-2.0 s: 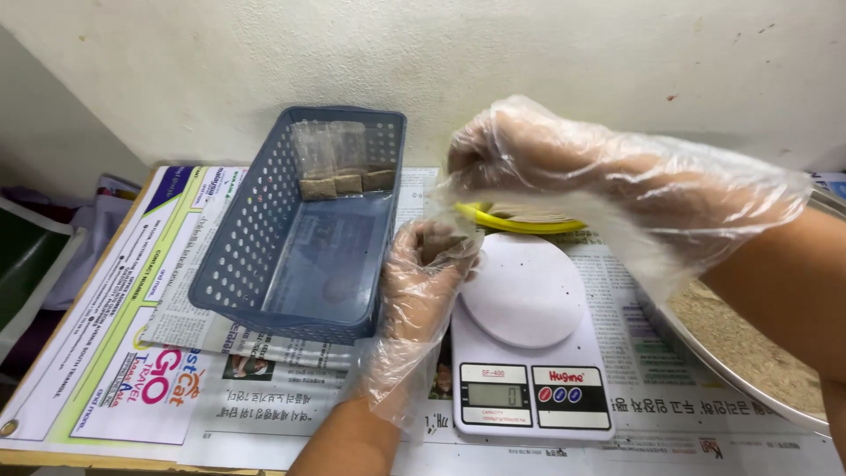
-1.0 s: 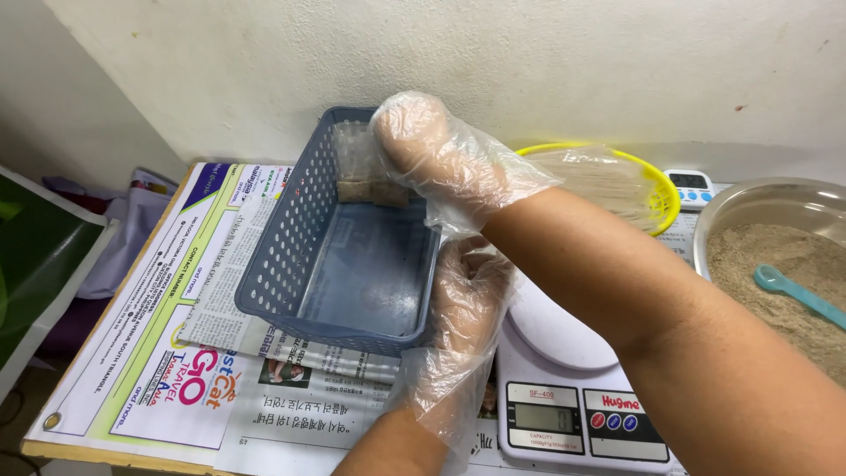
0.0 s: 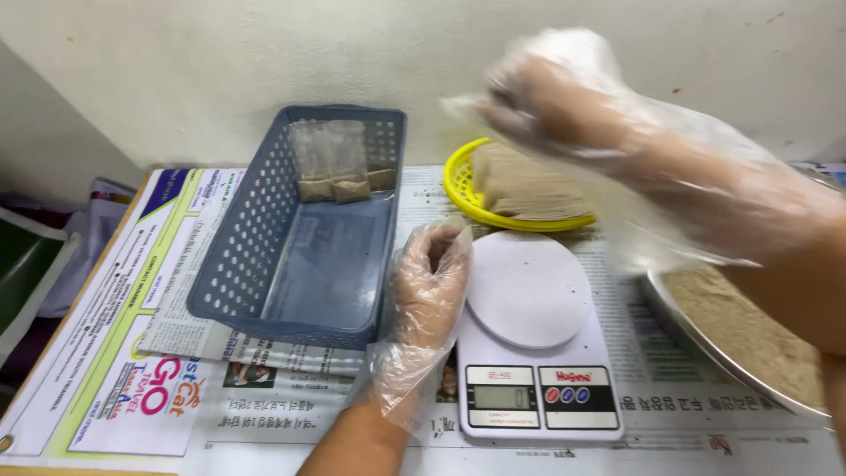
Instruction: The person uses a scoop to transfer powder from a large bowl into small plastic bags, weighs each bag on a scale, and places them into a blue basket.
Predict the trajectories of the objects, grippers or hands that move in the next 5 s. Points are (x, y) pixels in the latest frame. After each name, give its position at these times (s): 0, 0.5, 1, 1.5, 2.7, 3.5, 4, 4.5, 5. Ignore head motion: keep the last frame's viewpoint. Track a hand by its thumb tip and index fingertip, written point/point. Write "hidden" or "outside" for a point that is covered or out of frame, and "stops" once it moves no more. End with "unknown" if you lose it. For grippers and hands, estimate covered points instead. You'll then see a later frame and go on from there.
small clear plastic bag: hidden hidden hidden hidden (558, 197) (753, 168) (784, 206) (733, 260) (740, 275)
left hand: (465, 239)/(460, 234) (505, 238)/(523, 221) (558, 215)/(533, 204) (553, 181)/(530, 192) (579, 203)/(554, 204) (736, 187)/(697, 191) (747, 232)/(675, 184) (755, 248)/(727, 245) (715, 254)/(715, 258)
right hand: (482, 105)/(525, 112) (738, 344)/(747, 251) (749, 351)/(789, 259) (757, 351)/(786, 268) (753, 354)/(785, 272) outside/(757, 233) outside/(836, 204) (769, 242)/(760, 254) (796, 267)/(825, 305)

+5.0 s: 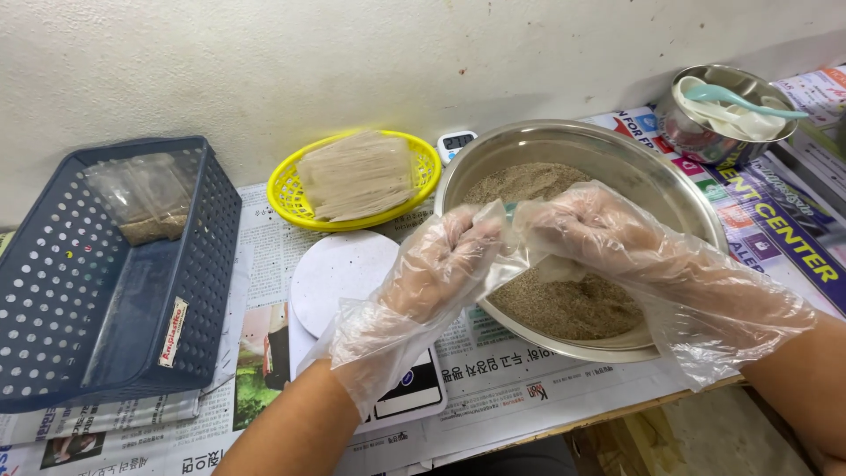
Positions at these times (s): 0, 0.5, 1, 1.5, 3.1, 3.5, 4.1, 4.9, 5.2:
small clear plastic bag: (510, 241) (504, 247) (510, 246) (462, 231) (522, 186) (535, 183) (541, 193) (531, 209) (510, 189)
teal plastic scoop: (513, 209) (524, 213) (532, 216) (538, 219) (587, 154) (584, 164) (567, 165) (596, 140) (568, 208)
left hand: (491, 224)/(501, 226) (497, 225)/(509, 262) (486, 256)/(480, 242) (460, 219)/(457, 246) (499, 179)/(502, 220) (499, 153)/(536, 171) (531, 187)/(544, 183) (513, 171)/(510, 168) (496, 178)/(496, 155)
right hand: (533, 227)/(575, 255) (519, 225)/(546, 242) (521, 210)/(540, 261) (562, 232)/(567, 226) (617, 148)/(622, 165) (614, 160)/(603, 172) (603, 148)/(585, 132) (629, 139)/(606, 120) (586, 195)/(584, 198)

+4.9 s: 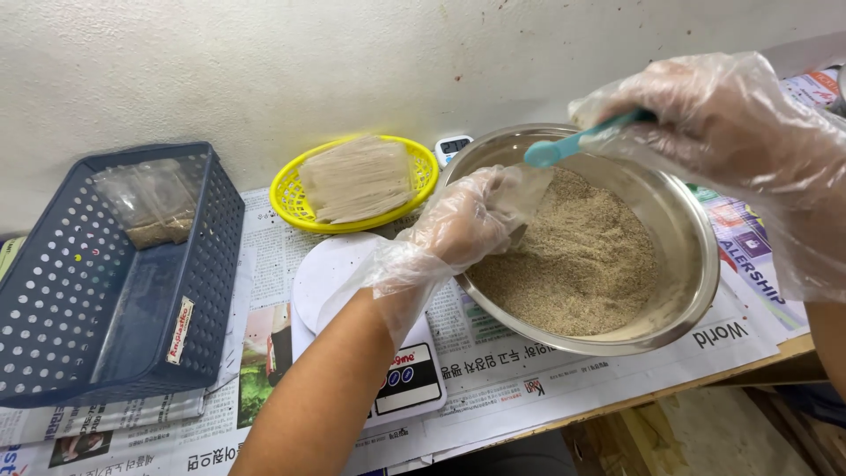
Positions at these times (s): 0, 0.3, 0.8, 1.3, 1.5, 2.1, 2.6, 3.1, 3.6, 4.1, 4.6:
small clear plastic bag: (521, 205) (500, 186) (473, 185) (385, 197) (333, 230) (354, 274) (345, 278) (356, 276) (338, 210) (117, 175) (198, 196)
teal plastic scoop: (582, 139) (558, 204) (544, 220) stops
left hand: (506, 171)/(502, 168) (489, 177)/(489, 156) (474, 190)/(471, 156) (402, 207)/(394, 177) (356, 239)/(344, 210) (267, 257)/(277, 235) (265, 268)/(278, 238) (325, 290)/(333, 263) (312, 286)/(320, 274) (283, 270)/(290, 264) (296, 268)/(298, 260)
right hand: (613, 137)/(591, 120) (574, 191)/(573, 195) (499, 180)/(489, 148) (420, 168)/(410, 169) (376, 190)/(361, 183) (395, 239)/(395, 217) (404, 220)/(420, 214) (387, 238)/(437, 239) (345, 206)/(363, 207) (117, 161)/(147, 148) (223, 145)/(229, 134)

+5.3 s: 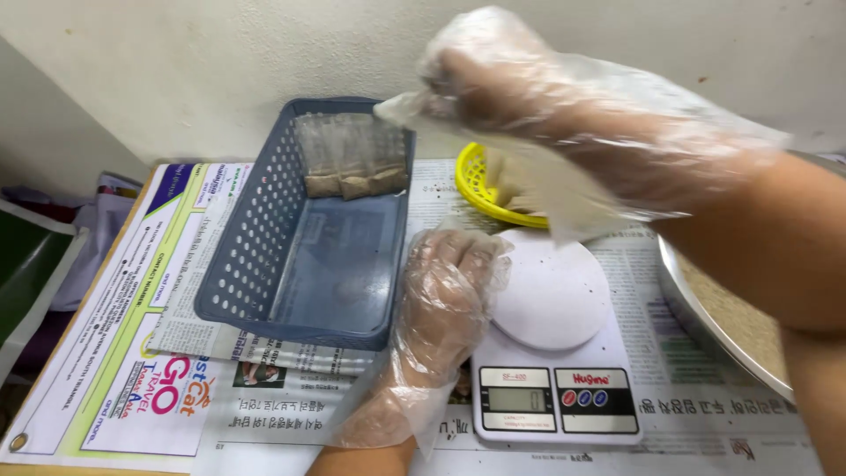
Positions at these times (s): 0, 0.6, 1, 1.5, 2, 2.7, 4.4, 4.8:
small clear plastic bag: hidden hidden hidden hidden hidden (757, 227) (635, 233) (647, 227)
teal plastic scoop: (778, 264) (778, 264) (778, 264) (778, 264) (778, 264) hidden (793, 279) (771, 225)
left hand: (486, 254)/(500, 245) (525, 237)/(530, 218) (539, 179)/(534, 194) (530, 182)/(530, 193) (561, 193)/(560, 174) (771, 239)/(775, 191) (628, 220)/(612, 229) (633, 196)/(621, 218)
right hand: (406, 114)/(465, 100) (727, 336)/(728, 237) (742, 341)/(778, 240) (740, 343)/(771, 247) (739, 342)/(760, 249) (757, 231)/(767, 234) (784, 284)/(814, 305) (795, 244)/(793, 246)

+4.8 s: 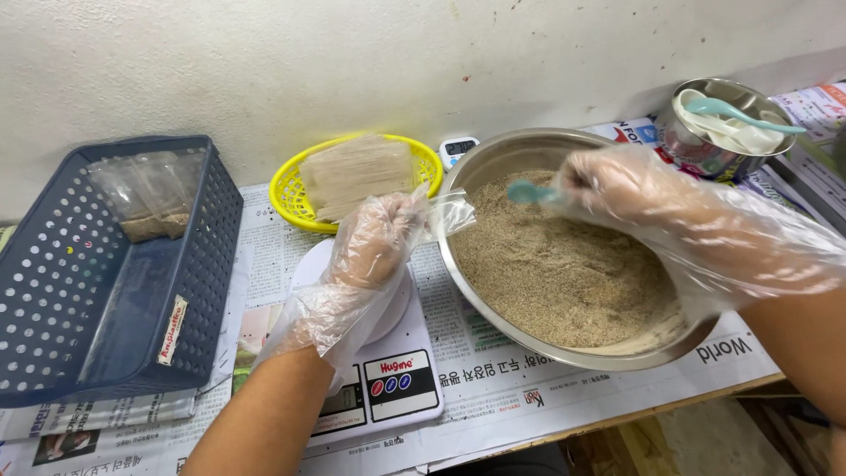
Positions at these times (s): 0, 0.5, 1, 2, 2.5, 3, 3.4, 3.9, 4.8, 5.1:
small clear plastic bag: (446, 216) (440, 214) (476, 201) (515, 191) (511, 206) (497, 194) (437, 206) (450, 205) (339, 203) (342, 233)
teal plastic scoop: (545, 196) (526, 205) (551, 186) (552, 168) (540, 168) (558, 135) (528, 224) (518, 237) stops
left hand: (423, 190)/(425, 211) (418, 185)/(424, 211) (454, 174)/(458, 207) (504, 180)/(519, 165) (527, 234)/(548, 185) (512, 236)/(509, 192) (443, 269)/(448, 214) (481, 260)/(472, 220) (352, 228)/(316, 223) (333, 251)/(324, 234)
right hand: (562, 209)/(565, 211) (520, 196)/(512, 193) (566, 176)/(558, 178) (572, 159)/(571, 138) (558, 147)/(556, 143) (581, 124)/(568, 110) (553, 213)/(562, 213) (464, 186)/(478, 184) (341, 175)/(352, 176) (344, 183)/(334, 185)

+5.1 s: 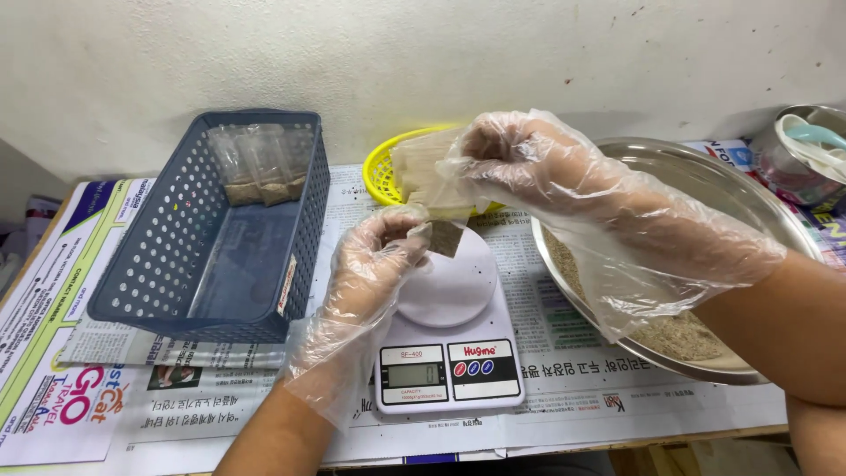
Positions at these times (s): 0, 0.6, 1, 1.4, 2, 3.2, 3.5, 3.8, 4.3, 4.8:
small clear plastic bag: (449, 218) (437, 253) (446, 259) (446, 259) (443, 255) (364, 216) (217, 141) (235, 170) (191, 169) (219, 166)
left hand: (430, 235)/(420, 219) (360, 230)/(366, 230) (372, 234)/(370, 225) (372, 226)/(370, 212) (410, 254)/(406, 232) (390, 236)/(379, 229) (384, 233)/(378, 230) (385, 244)/(372, 229) (367, 238)/(362, 233) (376, 238)/(377, 224)
right hand: (465, 170)/(457, 171) (467, 216)/(453, 180) (475, 222)/(488, 203) (504, 195)/(520, 179) (477, 234)/(489, 229) (350, 189)/(359, 190) (201, 124)/(222, 110) (230, 155)/(235, 151) (178, 94)/(198, 116) (371, 154)/(421, 148)

